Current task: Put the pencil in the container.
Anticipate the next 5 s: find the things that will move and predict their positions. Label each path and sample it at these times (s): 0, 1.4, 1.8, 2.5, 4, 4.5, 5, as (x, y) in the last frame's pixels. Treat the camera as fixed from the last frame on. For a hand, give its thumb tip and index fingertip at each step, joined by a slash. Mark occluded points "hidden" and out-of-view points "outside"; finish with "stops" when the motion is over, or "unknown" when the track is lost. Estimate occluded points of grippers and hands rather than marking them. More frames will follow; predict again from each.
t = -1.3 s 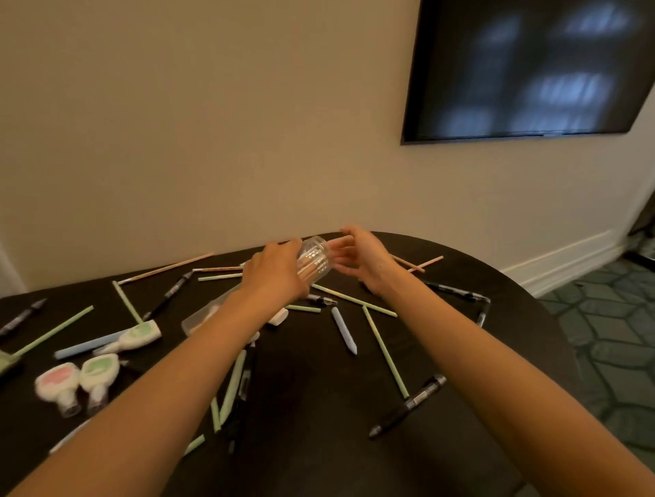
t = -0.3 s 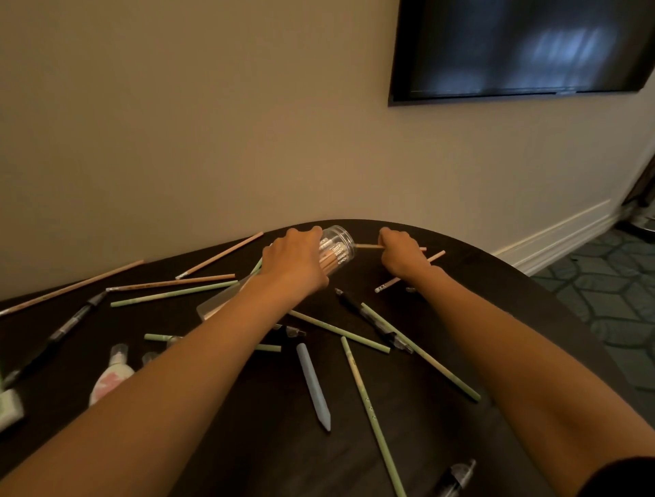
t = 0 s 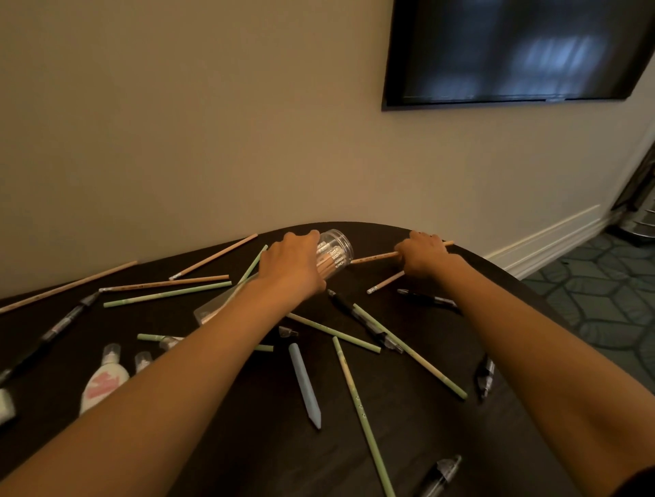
clear plastic pencil jar: (276, 281) outside outside outside outside outside outside
natural wooden pencil: (401, 253) (54, 321) outside outside hidden hidden hidden
natural wooden pencil: (395, 277) (119, 299) (70, 292) outside hidden hidden hidden
natural wooden pencil: (164, 284) hidden hidden hidden (205, 241) (218, 258) (158, 259)
natural wooden pencil: (213, 257) (213, 257) (213, 257) (213, 257) (213, 257) (188, 257) (65, 270)
left hand: (323, 285)/(315, 234) outside outside outside (51, 291)/(31, 249) (36, 297)/(14, 250) outside
right hand: (402, 262)/(398, 255) (87, 294)/(72, 305) (20, 323)/(11, 336) (46, 304)/(28, 292) (182, 242)/(180, 240) (188, 269)/(174, 258) (78, 276)/(57, 267)

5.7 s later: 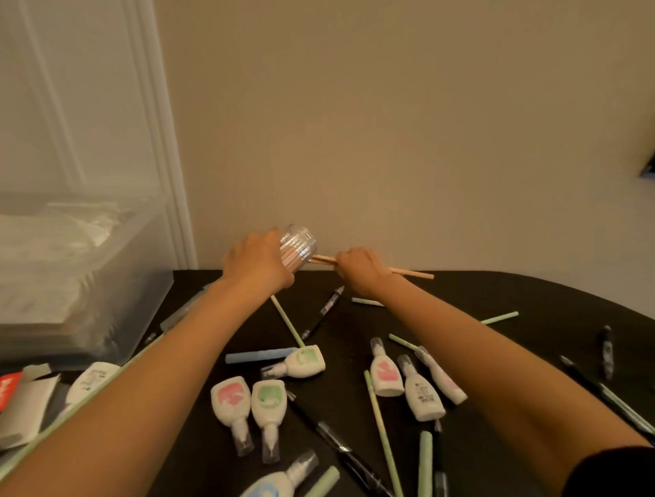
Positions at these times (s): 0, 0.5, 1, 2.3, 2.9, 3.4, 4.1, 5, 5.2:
clear plastic pencil jar: (242, 280) (281, 321) (327, 394) (313, 432) (298, 430) outside outside (321, 428) (311, 432)
round translucent jar lid: outside outside outside outside outside outside outside (436, 385) (433, 405)
natural wooden pencil: (374, 267) (438, 294) (523, 376) (449, 354) hidden hidden hidden hidden hidden
natural wooden pencil: (363, 265) outside hidden hidden hidden hidden hidden hidden hidden
natural wooden pencil: (366, 267) (587, 453) hidden hidden hidden hidden hidden hidden hidden
left hand: (290, 280)/(281, 237) (342, 328)/(333, 269) (406, 400)/(400, 323) (390, 431)/(384, 325) (377, 421)/(375, 318) outside/(347, 381) outside/(323, 485) (391, 457)/(419, 373) (386, 463)/(419, 381)
right hand: (339, 262)/(339, 260) (419, 260)/(410, 271) (496, 365)/(481, 372) (464, 319)/(431, 312) (500, 312)/(415, 370) (430, 454)/(428, 491) outside (450, 409)/(442, 368) (450, 454)/(439, 387)

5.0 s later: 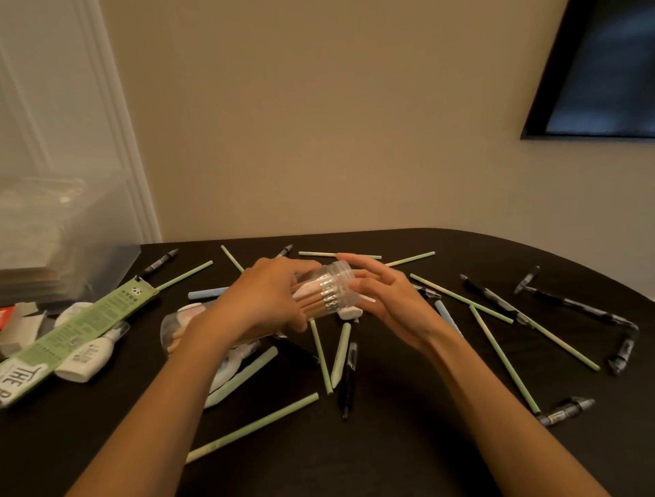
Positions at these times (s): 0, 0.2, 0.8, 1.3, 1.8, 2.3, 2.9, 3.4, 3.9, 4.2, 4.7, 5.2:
clear plastic pencil jar: (256, 309) (247, 312) (256, 318) (251, 320) (254, 322) (256, 324) (252, 327) (259, 330) (269, 331) (249, 331) (251, 337) (258, 344)
round translucent jar lid: (346, 284) (340, 293) (348, 300) (345, 297) (347, 299) (349, 300) (348, 299) (356, 307) (367, 307) (359, 299) (351, 307) (359, 316)
left hand: (307, 322)/(328, 269) (304, 327)/(328, 275) (312, 331)/(338, 270) (308, 333)/(335, 272) (311, 333)/(339, 271) (316, 334)/(343, 276) (311, 333)/(334, 270) (318, 338)/(343, 277) (326, 336)/(350, 281) (306, 335)/(332, 277) (311, 337)/(335, 282) (321, 343)/(347, 287)
right hand: (345, 284)/(335, 255) (339, 303)/(332, 265) (344, 297)/(332, 278) (342, 314)/(334, 266) (341, 314)/(335, 272) (343, 304)/(338, 277) (349, 316)/(336, 268) (350, 290)/(339, 295) (353, 283)/(341, 290) (359, 303)/(348, 274) (356, 318)/(339, 279) (351, 284)/(335, 317)

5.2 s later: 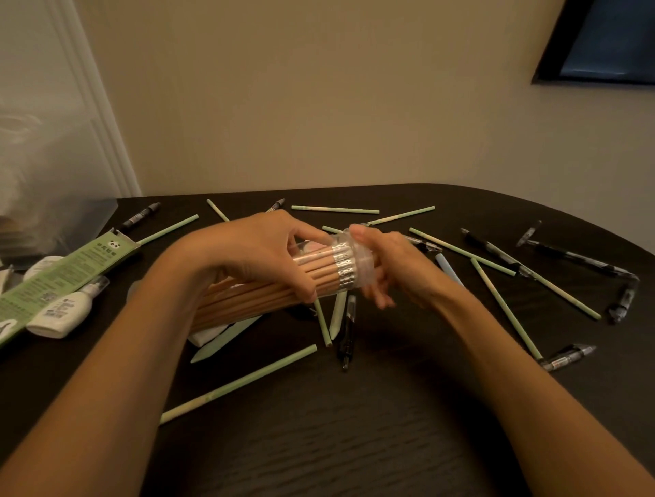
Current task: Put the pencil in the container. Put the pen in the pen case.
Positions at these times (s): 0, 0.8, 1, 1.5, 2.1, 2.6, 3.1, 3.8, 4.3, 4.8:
clear plastic pencil jar: (250, 285) (264, 263) (255, 251) (174, 95) outside outside outside outside stops
round translucent jar lid: (362, 260) (363, 243) (357, 226) (263, 75) (51, 28) (43, 99) (23, 109) stops
green cardboard pencil box: (57, 281) (57, 281) (57, 281) (57, 281) (57, 281) (57, 281) (57, 281) (57, 281) (54, 283) (127, 256)
left hand: (319, 293)/(346, 235) (328, 277)/(339, 238) (327, 260)/(326, 215) (221, 113)/(201, 78) outside outside outside (49, 133)/(43, 141) (99, 274)/(80, 217) (158, 219)/(180, 220)
right hand: (352, 228)/(334, 266) (351, 215)/(341, 233) (341, 196)/(325, 219) (250, 45)/(241, 62) (39, 8)/(28, 19) (36, 85)/(24, 95) (30, 104)/(21, 109) (127, 117)/(119, 123) (194, 219)/(175, 211) (222, 221)/(207, 212)

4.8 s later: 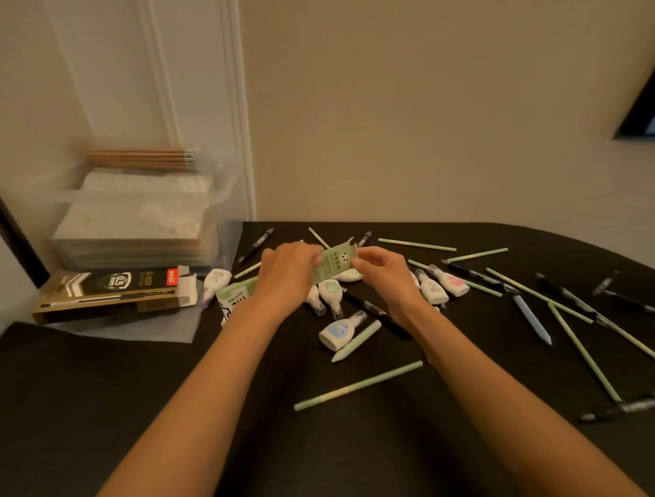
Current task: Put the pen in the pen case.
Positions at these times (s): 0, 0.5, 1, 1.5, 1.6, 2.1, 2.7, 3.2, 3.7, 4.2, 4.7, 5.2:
green cardboard pencil box: (289, 279) (338, 300) (343, 304) (347, 326) (344, 327) (309, 331) (305, 340) (319, 343) (320, 339) (338, 347) (346, 354) (342, 353)
light green pencil: (358, 385) (358, 385) (358, 385) (358, 385) (358, 385) (370, 375) (444, 295) (406, 306) (408, 294) (448, 275) (431, 277) (422, 282)
light green pencil: (414, 330) (414, 330) (414, 330) (414, 330) (414, 330) (414, 330) (414, 330) (414, 330) (417, 306) (474, 265) (445, 265) (451, 271)
left hand: (311, 253)/(320, 253) (404, 283)/(406, 279) (413, 318)/(410, 271) (414, 323)/(407, 276) (413, 320)/(400, 278) (382, 306)/(366, 272) (376, 304)/(358, 273) (390, 307)/(373, 278) (392, 306)/(374, 274) (414, 325)/(398, 291) (420, 323)/(401, 294) (411, 313)/(391, 285)
right hand: (352, 257)/(343, 251) (406, 304)/(399, 298) (411, 302)/(399, 301) (410, 307)/(398, 308) (412, 303)/(402, 302) (392, 375)/(395, 366) (461, 302)/(454, 318) (406, 318)/(411, 300) (410, 303)/(415, 315) (433, 279)/(429, 284) (415, 276)/(404, 289) (398, 287)/(395, 295)

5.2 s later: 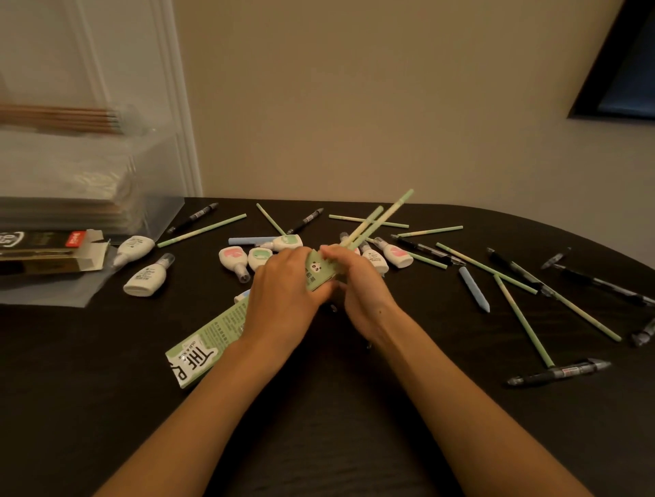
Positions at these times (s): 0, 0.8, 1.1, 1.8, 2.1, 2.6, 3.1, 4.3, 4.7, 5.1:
green cardboard pencil box: (253, 317) (248, 317) (249, 310) (394, 287) (394, 279) (389, 280) (342, 276) (324, 290) (335, 294) (331, 297)
light green pencil: (348, 242) (333, 259) hidden hidden hidden hidden hidden hidden hidden hidden
light green pencil: (374, 225) (342, 253) hidden hidden hidden hidden hidden hidden hidden hidden
light green pencil: (524, 321) (524, 321) (524, 321) (531, 317) (511, 287) (494, 276) (466, 251) (469, 246) (450, 245) (445, 255)
light green pencil: (486, 267) (486, 267) (486, 267) (486, 267) (486, 267) (487, 259) (464, 242) (463, 232) (447, 238) (436, 250)
left hand: (334, 275)/(315, 246) (333, 278)/(313, 248) (334, 274)/(312, 235) (483, 262)/(455, 234) (470, 252)/(447, 231) (465, 251)/(441, 228) (423, 241)/(400, 223) (407, 276)/(389, 247) (422, 283)/(407, 264) (410, 280)/(392, 254)
right hand: (320, 246)/(314, 253) (327, 261)/(322, 256) (330, 285)/(321, 260) (510, 313)/(525, 322) (503, 290)/(506, 279) (485, 281)/(491, 273) (443, 240)/(438, 240) (454, 234)/(449, 227) (415, 246)/(405, 236) (436, 236)/(413, 250)

